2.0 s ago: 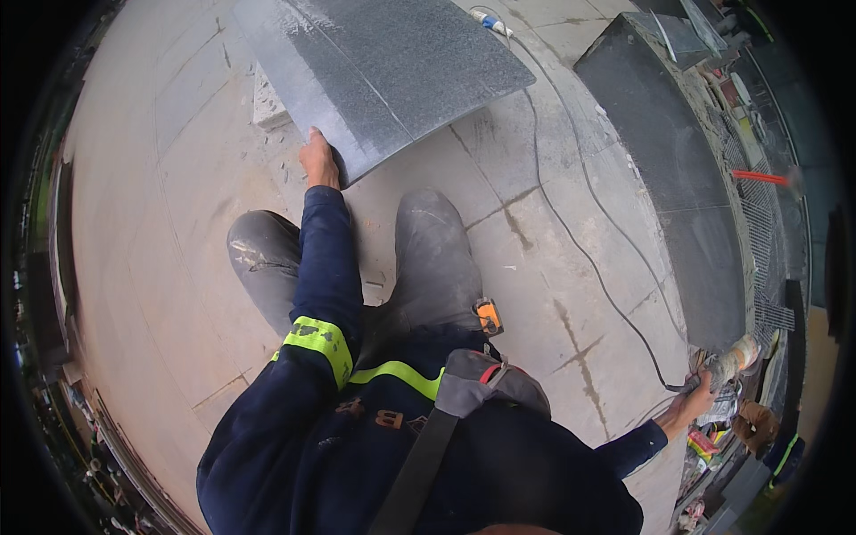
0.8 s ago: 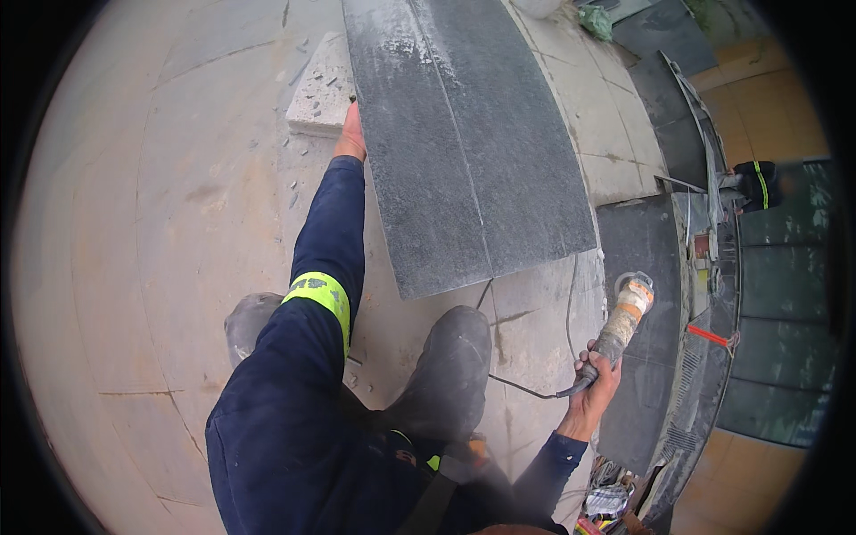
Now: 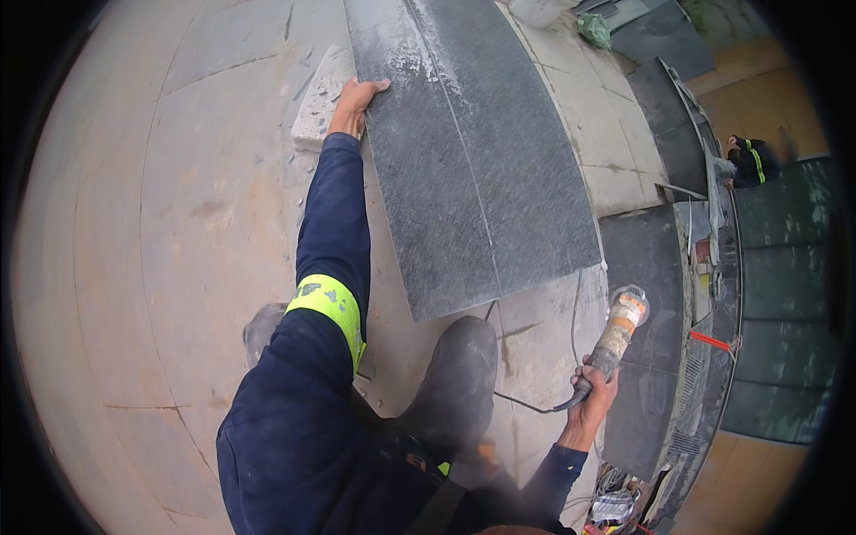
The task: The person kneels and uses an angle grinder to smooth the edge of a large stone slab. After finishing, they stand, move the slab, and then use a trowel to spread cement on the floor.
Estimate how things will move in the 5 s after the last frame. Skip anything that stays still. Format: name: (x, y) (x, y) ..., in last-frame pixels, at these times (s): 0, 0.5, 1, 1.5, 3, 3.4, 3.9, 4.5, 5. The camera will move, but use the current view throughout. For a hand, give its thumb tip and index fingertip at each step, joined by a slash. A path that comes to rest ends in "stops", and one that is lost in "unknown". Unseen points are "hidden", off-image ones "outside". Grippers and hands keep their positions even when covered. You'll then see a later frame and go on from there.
orange and grey angle grinder: (614, 337) (615, 333) (614, 327) (612, 335) (536, 264) (514, 254) (490, 254) (505, 266) (504, 265)
large dark grey stone slab: (464, 140) (465, 138) (460, 132) (478, 159) (537, 181) stops
left hand: (388, 78)/(383, 82) (384, 69)/(373, 76) (380, 67)/(361, 65) (405, 210)/(367, 200) (540, 281)/(534, 275) (500, 302)/(494, 300) (504, 260)/(496, 259) (510, 267)/(504, 274) (512, 266)/(505, 272)
right hand: (590, 369)/(603, 352) (588, 365)/(602, 348) (588, 362)/(603, 343) (582, 375)/(598, 351) (512, 352)/(554, 302) (461, 384)/(500, 332) (483, 340)/(524, 284) (498, 353)/(527, 299) (499, 351)/(530, 296)

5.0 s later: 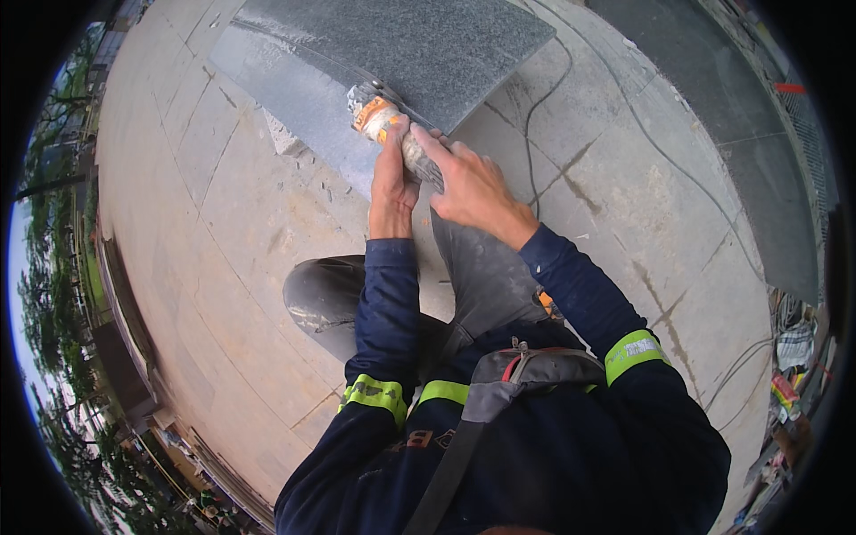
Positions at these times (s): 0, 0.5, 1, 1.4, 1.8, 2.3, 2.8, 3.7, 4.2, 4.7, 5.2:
orange and grey angle grinder: (384, 126) (364, 113) (361, 110) (367, 115) (358, 106) (384, 126) (395, 134) (403, 144) (384, 130) (358, 110) (368, 116)
left hand: (400, 118)/(417, 124) (372, 103)/(387, 107) (370, 100)/(384, 101) (378, 107)/(393, 109) (364, 94)/(381, 94) (390, 117)/(412, 120) (401, 127)/(424, 131) (412, 140)/(430, 143) (392, 122)/(416, 125) (363, 97)/(381, 97) (380, 108)/(397, 110)
right hand: (445, 191)/(424, 128) (422, 168)/(400, 108) (416, 162)/(389, 104) (425, 174)/(398, 110) (407, 155)/(383, 95) (444, 188)/(419, 122) (457, 203)/(430, 135) (466, 216)/(441, 146) (447, 195)/(419, 129) (410, 159)/(387, 100) (425, 173)/(397, 111)

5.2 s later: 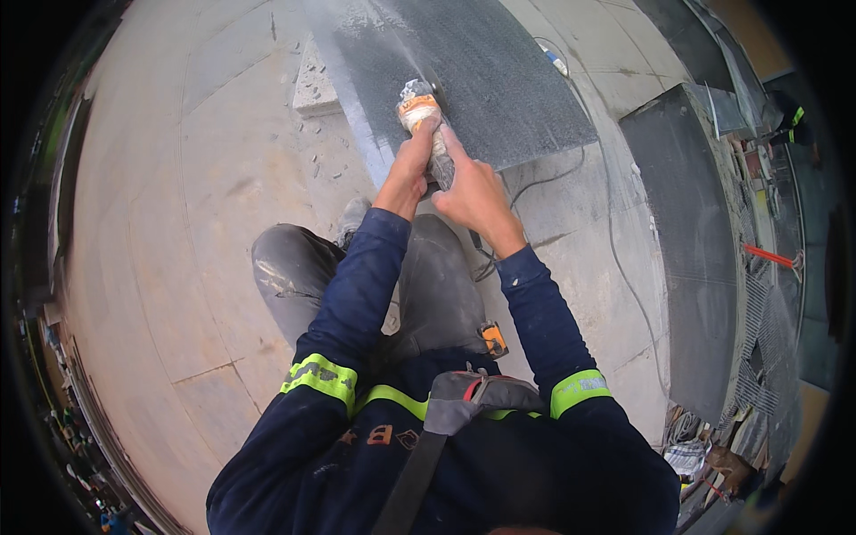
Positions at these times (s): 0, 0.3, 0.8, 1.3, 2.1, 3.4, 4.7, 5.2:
orange and grey angle grinder: (423, 119) (419, 105) (434, 141) (432, 136) (427, 127) (432, 131) (443, 153) (434, 140)
left hand: (433, 118)/(443, 128) (430, 100)/(438, 109) (440, 138)/(453, 150) (439, 135)/(452, 147) (406, 121)/(397, 134) (396, 146)/(395, 151) stops
right hand: (448, 194)/(453, 130) (440, 173)/(446, 110) (459, 224)/(465, 157) (456, 222)/(462, 153) (446, 195)/(452, 132) (450, 197)/(456, 131) (463, 230)/(471, 161) (454, 210)/(462, 144)

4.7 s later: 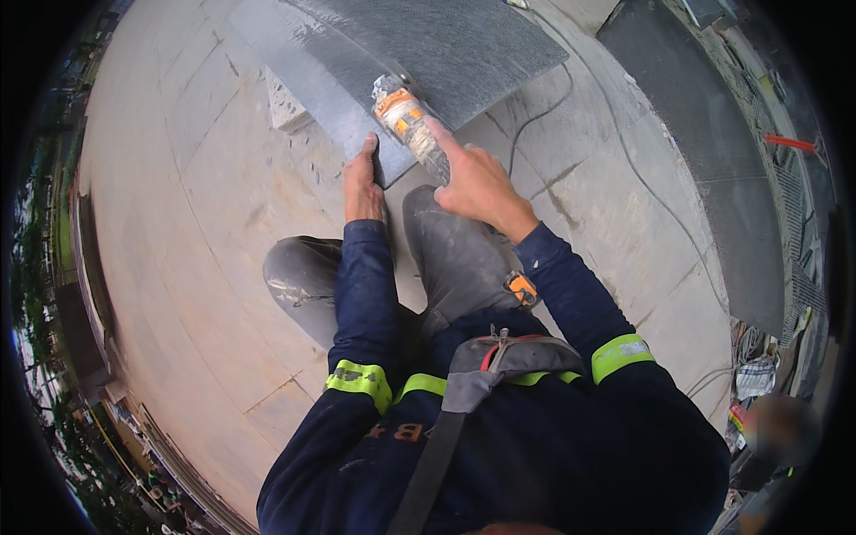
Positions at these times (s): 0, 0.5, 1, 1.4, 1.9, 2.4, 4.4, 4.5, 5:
orange and grey angle grinder: (407, 123) (395, 114) (381, 101) (394, 114) (384, 104) (413, 129) (419, 138) (420, 139) (416, 131)
right hand: (452, 189)/(437, 120) (438, 173)/(424, 108) (421, 149)/(406, 89) (440, 172)/(423, 106) (423, 153)/(410, 91) (459, 194)/(444, 125) (464, 206)/(451, 135) (466, 209)/(452, 138) (459, 199)/(448, 130)

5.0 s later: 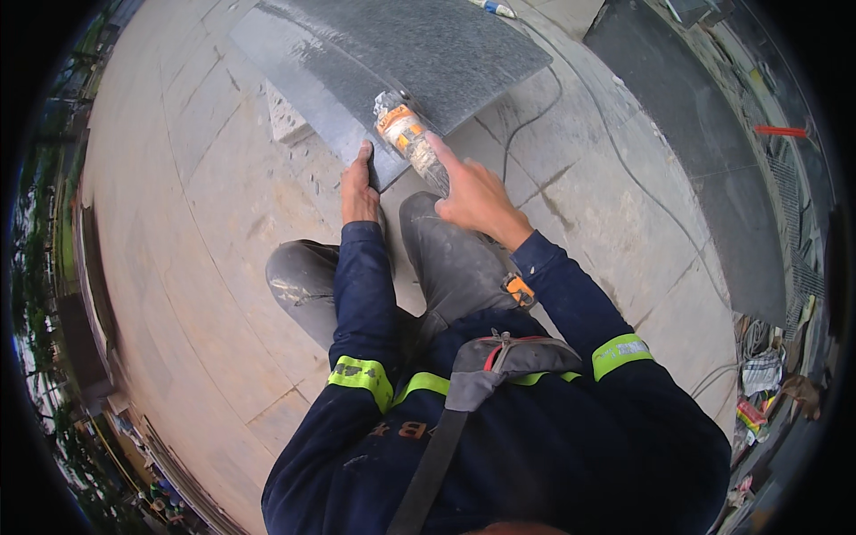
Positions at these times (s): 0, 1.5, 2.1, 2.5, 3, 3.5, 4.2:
orange and grey angle grinder: (408, 138) (398, 130) (393, 123) (405, 140) (394, 125) (392, 122) (405, 136)
large dark grey stone slab: (385, 64) (380, 66) (377, 58) (381, 63) (366, 45) (365, 37) (364, 38)
right hand: (451, 201)/(438, 135) (441, 187)/(427, 124) (433, 172)/(418, 112) (451, 199)/(436, 133) (434, 184)/(420, 119) (433, 178)/(420, 114) (448, 199)/(436, 130)

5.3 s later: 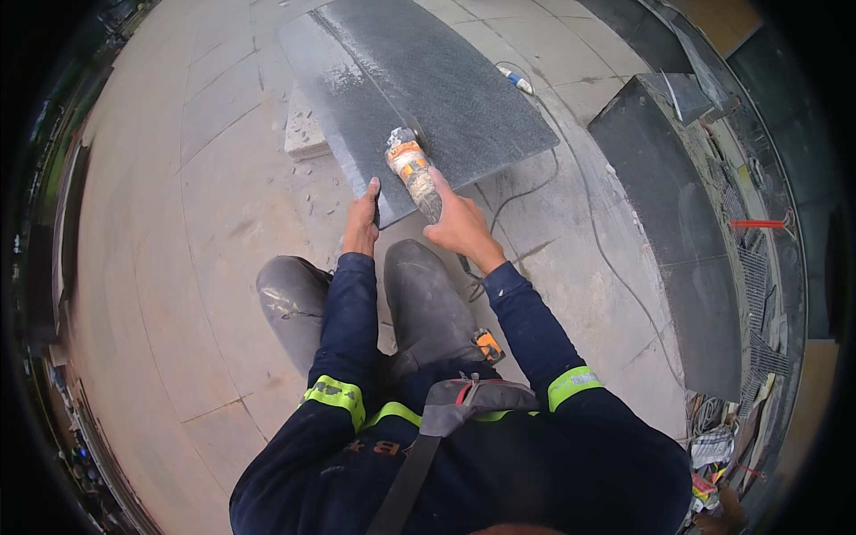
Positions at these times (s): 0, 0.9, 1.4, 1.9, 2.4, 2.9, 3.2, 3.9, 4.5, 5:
orange and grey angle grinder: (412, 171) (422, 187) (415, 186) (417, 176) (411, 173) (418, 184) (418, 184) (414, 178) (418, 183) (419, 184)
large dark grey stone slab: (408, 96) (404, 85) (396, 82) (398, 78) (397, 83) (400, 88) (401, 83) (403, 81) (401, 81) (407, 85)
right hand: (438, 229)/(439, 170) (447, 258)/(453, 192) (444, 251)/(449, 188) (441, 243)/(445, 180) (436, 231)/(440, 172) (443, 247)/(448, 185) (443, 249)/(448, 186) (438, 238)/(443, 177) (441, 245)/(447, 183) (445, 246)/(449, 184)

